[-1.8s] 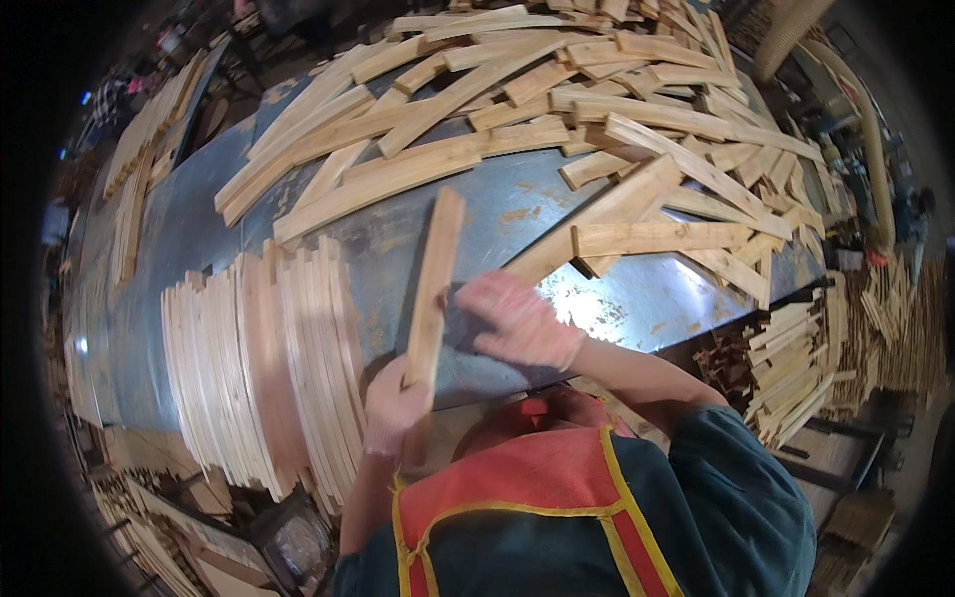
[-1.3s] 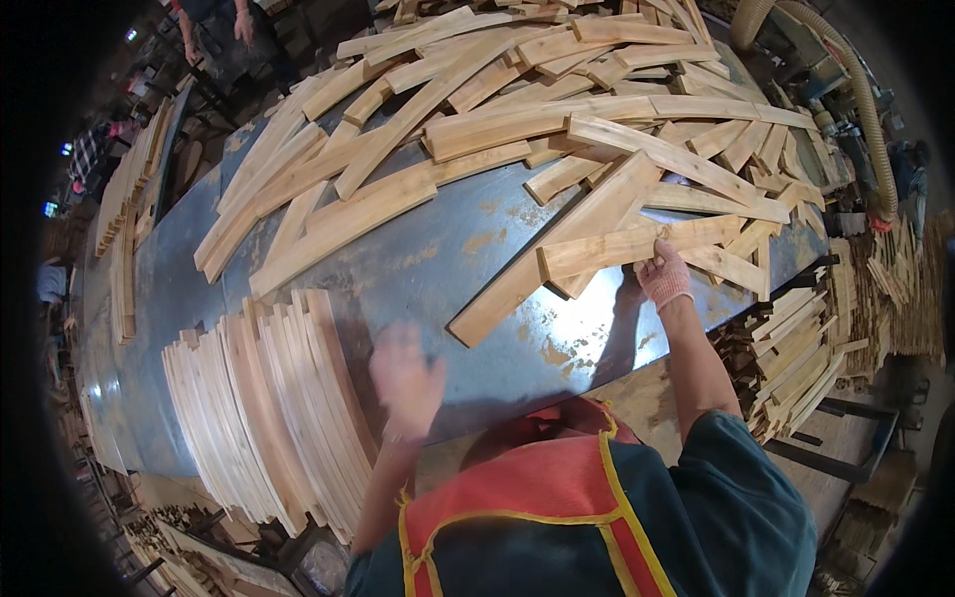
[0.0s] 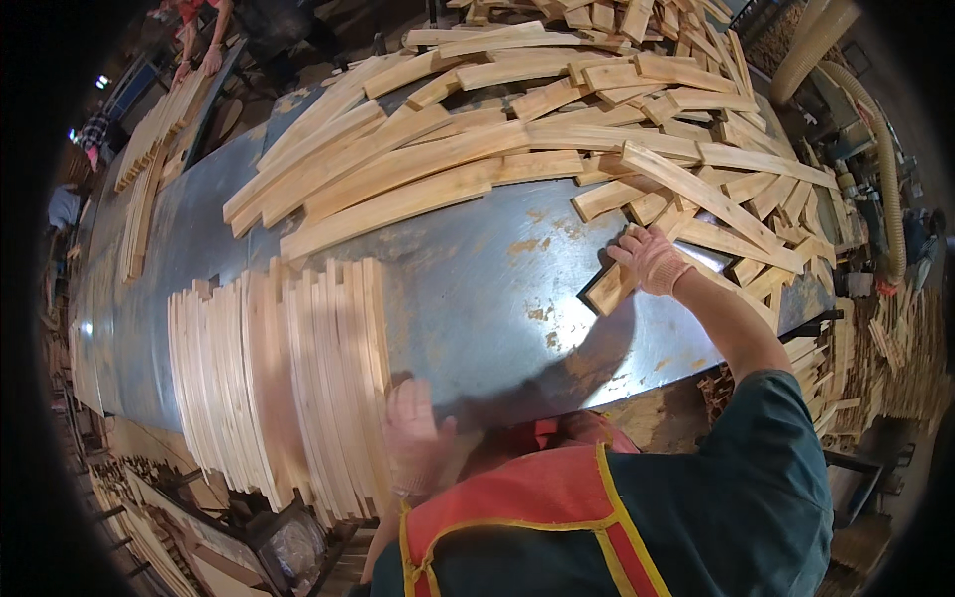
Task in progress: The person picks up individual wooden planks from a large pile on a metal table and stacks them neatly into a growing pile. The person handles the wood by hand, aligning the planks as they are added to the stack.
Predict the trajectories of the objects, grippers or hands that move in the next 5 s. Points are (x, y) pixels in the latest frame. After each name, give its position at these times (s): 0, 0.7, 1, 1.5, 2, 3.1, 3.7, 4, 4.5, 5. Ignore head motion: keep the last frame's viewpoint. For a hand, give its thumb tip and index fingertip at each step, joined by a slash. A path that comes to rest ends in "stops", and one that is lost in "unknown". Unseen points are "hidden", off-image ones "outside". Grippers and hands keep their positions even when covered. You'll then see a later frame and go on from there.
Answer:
wooden plank: (642, 254) (528, 312) (422, 339) (389, 344) hidden hidden hidden hidden hidden hidden
wooden plank: (713, 201) (638, 198) (500, 292) (394, 345) (394, 345) hidden hidden hidden hidden hidden
wooden plank: hidden (660, 143) (660, 143) (546, 139) (529, 216) (416, 370) (416, 370) hidden hidden hidden
wooden plank: hidden (470, 177) (470, 177) (470, 177) (470, 177) (462, 189) (442, 343) (404, 340) (404, 334) hidden
wooden plank: (388, 209) (388, 209) (388, 209) (388, 209) (388, 209) (388, 209) (388, 209) (388, 209) (350, 192) (448, 207)
left hand: (452, 422)/(420, 381) (506, 402)/(488, 369) (450, 418)/(439, 398) (418, 412)/(393, 380) (419, 412)/(397, 382) (336, 367)/(325, 369) (351, 389)/(316, 366) (428, 388)/(402, 358) (414, 391)/(403, 361) (428, 393)/(399, 357)
right hand: (626, 287)/(608, 251) (636, 219)/(637, 183) (489, 242)/(499, 256) (499, 173)/(510, 134) (522, 231)/(524, 222) (466, 215)/(459, 173) (450, 402)/(461, 376) (408, 271)/(402, 251) (352, 205)/(324, 191) (425, 213)/(423, 194)

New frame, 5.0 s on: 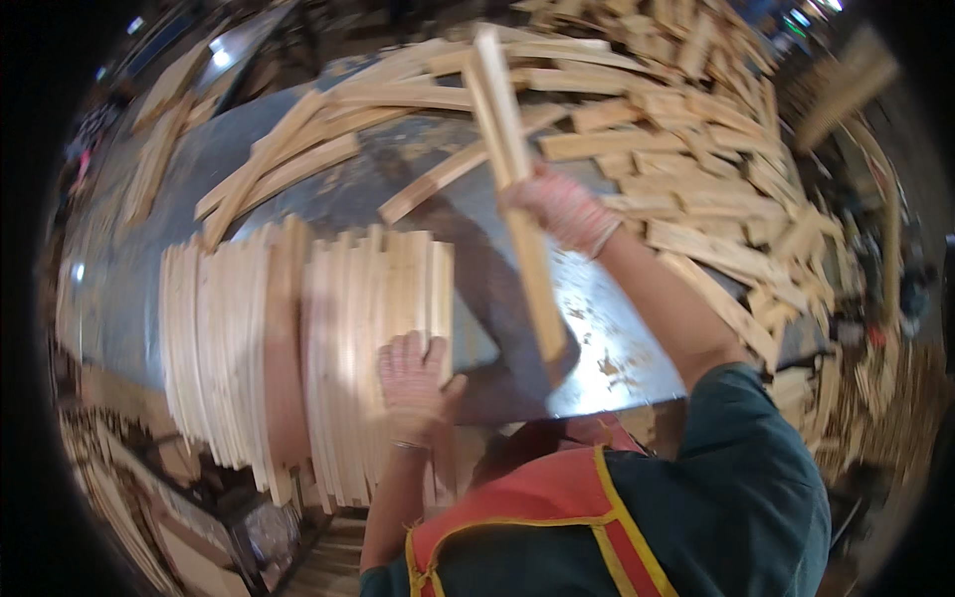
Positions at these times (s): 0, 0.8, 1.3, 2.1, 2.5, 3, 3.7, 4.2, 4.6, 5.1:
wooden plank: (518, 194) (443, 354) hidden hidden hidden hidden hidden hidden hidden hidden
wooden plank: (724, 254) (727, 252) (609, 184) (456, 354) hidden hidden hidden hidden hidden hidden
wooden plank: hidden (801, 235) (801, 235) (801, 235) (720, 222) (660, 228) (487, 353) hidden hidden hidden
wooden plank: (722, 306) (722, 306) (722, 306) (722, 306) (722, 306) (722, 306) (723, 304) (663, 194) (632, 231) (507, 344)
left hand: (455, 380)/(433, 338) (448, 392)/(427, 352) (444, 391)/(428, 354) (464, 399)/(444, 357) (459, 406)/(443, 368) (469, 401)/(459, 368) (487, 392)/(474, 360) (489, 400)/(480, 366) (493, 396)/(479, 362) (516, 383)/(503, 347)
right hand: (503, 194)/(496, 176) (703, 253)/(698, 228) (592, 217)/(586, 164) (585, 297)/(585, 279) (701, 249)/(714, 215) (648, 260)/(637, 226) (702, 309)/(712, 282) (680, 209)/(667, 175) (650, 290)/(651, 242) (578, 350)/(564, 328)

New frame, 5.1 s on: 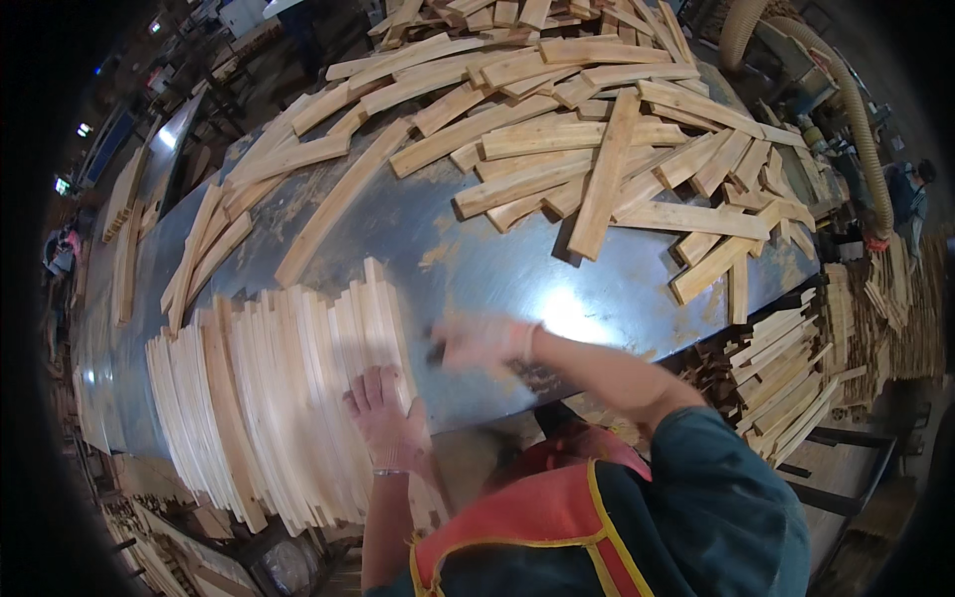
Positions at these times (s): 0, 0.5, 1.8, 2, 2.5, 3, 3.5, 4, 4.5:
wooden plank: (604, 172) (591, 199) (402, 369) hidden hidden hidden hidden hidden hidden
wooden plank: hidden hidden (569, 233) (432, 349) (418, 369) hidden hidden hidden hidden
wooden plank: (701, 107) (701, 107) (701, 107) (701, 107) (685, 180) (497, 324) (448, 359) (443, 359) (425, 357)
wooden plank: (691, 221) (691, 221) (691, 221) (691, 221) (691, 221) (691, 221) (683, 220) (627, 267) (437, 354)
left hand: (417, 400)/(390, 370) (408, 404)/(392, 374) (411, 411)/(385, 373) (413, 404)/(389, 373) (424, 403)/(407, 369) (424, 399)/(405, 369) (431, 408)/(410, 375) (488, 433)/(485, 409) (467, 410)/(446, 379)
right hand: (455, 359)/(450, 337) (580, 210)/(606, 175) (552, 267)/(573, 234) (451, 411)/(444, 373) (677, 218)/(703, 190) (484, 346)/(496, 328) (666, 214)/(660, 216) (611, 289)/(611, 283) (489, 350)/(473, 334)

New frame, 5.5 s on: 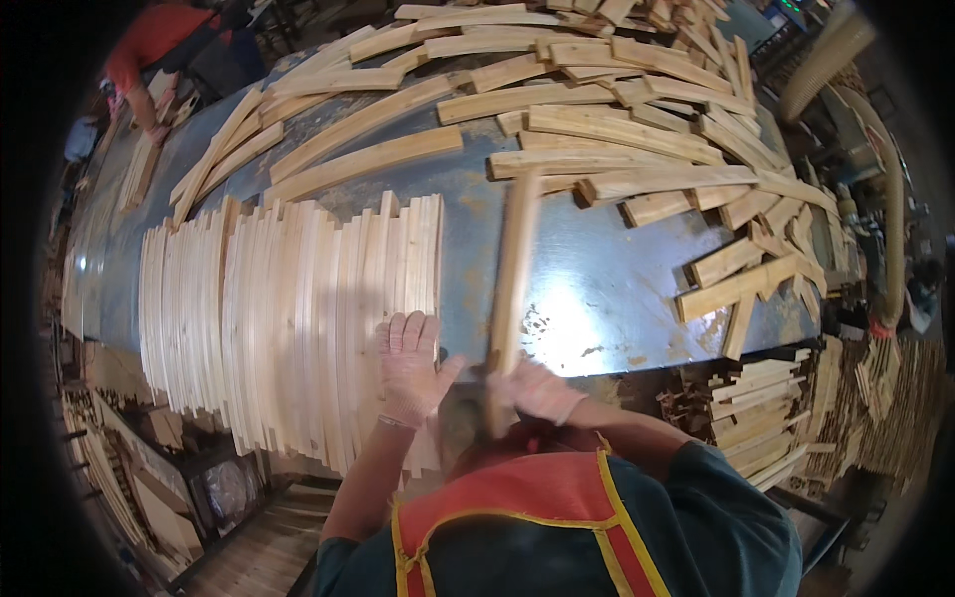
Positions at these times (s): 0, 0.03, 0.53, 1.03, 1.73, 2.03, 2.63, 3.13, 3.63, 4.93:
wooden plank: (512, 291) (491, 306) (441, 313) hidden hidden hidden hidden hidden hidden hidden
wooden plank: (667, 181) (667, 181) (589, 183) (553, 262) (443, 316) hidden hidden hidden hidden hidden
wooden plank: hidden hidden (588, 153) (588, 153) (601, 179) (566, 198) (461, 324) (465, 309) hidden hidden
wooden plank: hidden hidden (749, 176) (749, 176) (749, 176) (749, 176) (749, 176) (581, 202) (494, 313) (486, 336)
left hand: (451, 359)/(436, 318) (452, 358)/(435, 317) (448, 360)/(439, 319) (448, 357)/(440, 321) (456, 358)/(440, 320) (455, 360)/(445, 319) (473, 364)/(448, 320) (473, 364)/(454, 323) (470, 356)/(445, 322) (423, 445)/(425, 453)
right hand: (496, 380)/(507, 372) (478, 395)/(491, 384) (608, 202)/(604, 163) (564, 298)/(556, 291) (626, 201)/(621, 162) (614, 228)/(609, 202) (475, 406)/(482, 392) (608, 216)/(596, 187) (493, 347)/(501, 318) (495, 334)/(492, 310)

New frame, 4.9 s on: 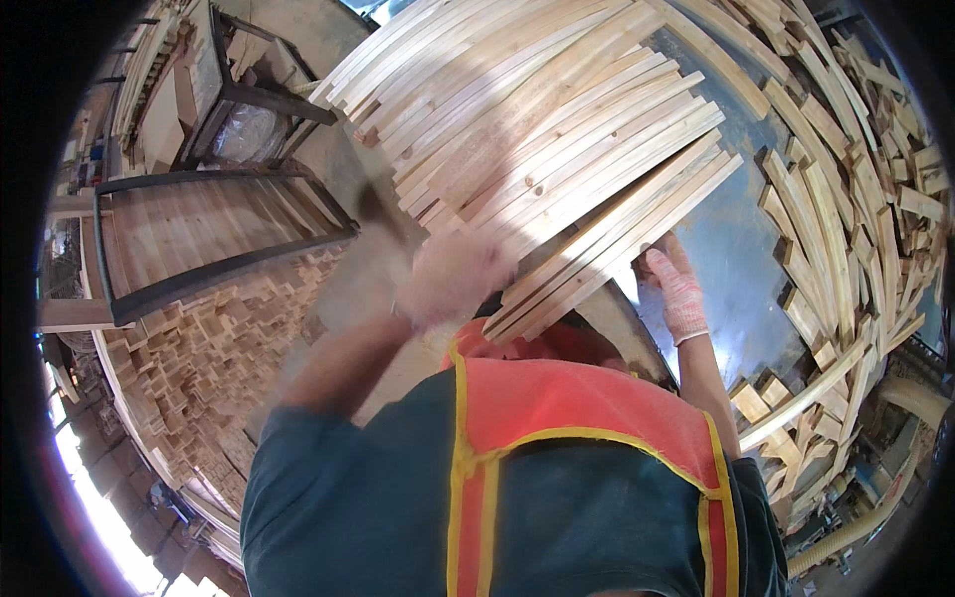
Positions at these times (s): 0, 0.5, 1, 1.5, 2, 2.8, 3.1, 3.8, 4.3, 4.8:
wooden plank: hidden (593, 268) (696, 131) (528, 92) (528, 92) hidden hidden hidden hidden hidden
reddish wooden plank: hidden hidden (485, 41) (443, 29) (490, 55) (541, 66) hidden hidden hidden hidden
bundle of wooden planks: hidden hidden hidden hidden (607, 196) (629, 213) (632, 207) (764, 212) (607, 187) (593, 181)
left hand: (507, 256)/(489, 264) (518, 337)/(527, 314) (368, 118)/(383, 126) (333, 62)/(356, 72) (360, 126)/(381, 121) (564, 217)/(545, 174) (628, 197)/(591, 158) (688, 169)/(711, 103) (545, 162)/(562, 140) (504, 157)/(477, 93)
right hand: (651, 248)/(657, 229) (681, 211)/(669, 171) (698, 132)/(703, 129) (569, 186)/(600, 158) (636, 226)/(664, 222) (653, 217)/(676, 212) (650, 211)/(672, 208) (767, 246)/(803, 215) (632, 246)/(650, 221) (593, 218)/(612, 206)

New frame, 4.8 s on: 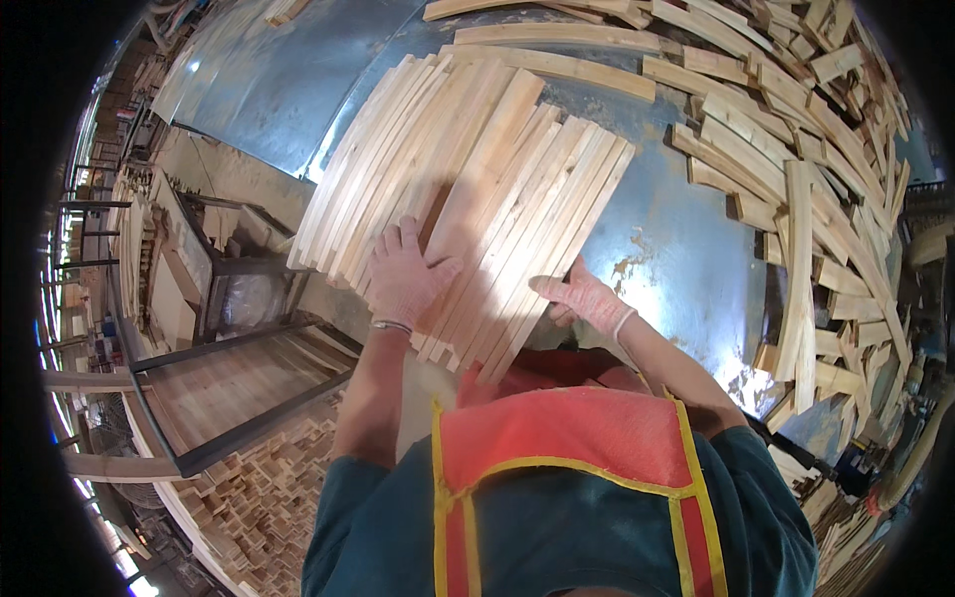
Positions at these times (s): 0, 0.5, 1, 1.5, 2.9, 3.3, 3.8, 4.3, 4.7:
wooden plank: (552, 66) (552, 66) (552, 66) (540, 69) (465, 85) (465, 85) (439, 83) (389, 150) (369, 137)
reddish wooden plank: hidden hidden (295, 123) (268, 111) (301, 110) stops
bundle of wooden planks: (530, 246) (504, 188) (341, 135) stops
stack of aligned wooden planks: (440, 209) (400, 155) (308, 133) stops
wooden plank: hidden hidden hidden hidden (696, 196) (707, 205) (724, 253) (408, 154) (381, 142)
left hand: (449, 261)/(407, 218) (424, 248)/(380, 202) (281, 168)/(268, 159) (250, 152)/(261, 150) (338, 201)/(338, 162) (393, 188)/(398, 146) (457, 158)/(448, 122) (370, 223)/(374, 196) (354, 219)/(346, 178)
right hand: (540, 278)/(564, 256) (502, 205)/(529, 233) (339, 145)/(370, 137) (543, 83)/(559, 52) (501, 107)/(526, 111) (690, 248)/(726, 246) (691, 265)/(729, 268) (381, 175)/(412, 174) (448, 134)/(461, 110)

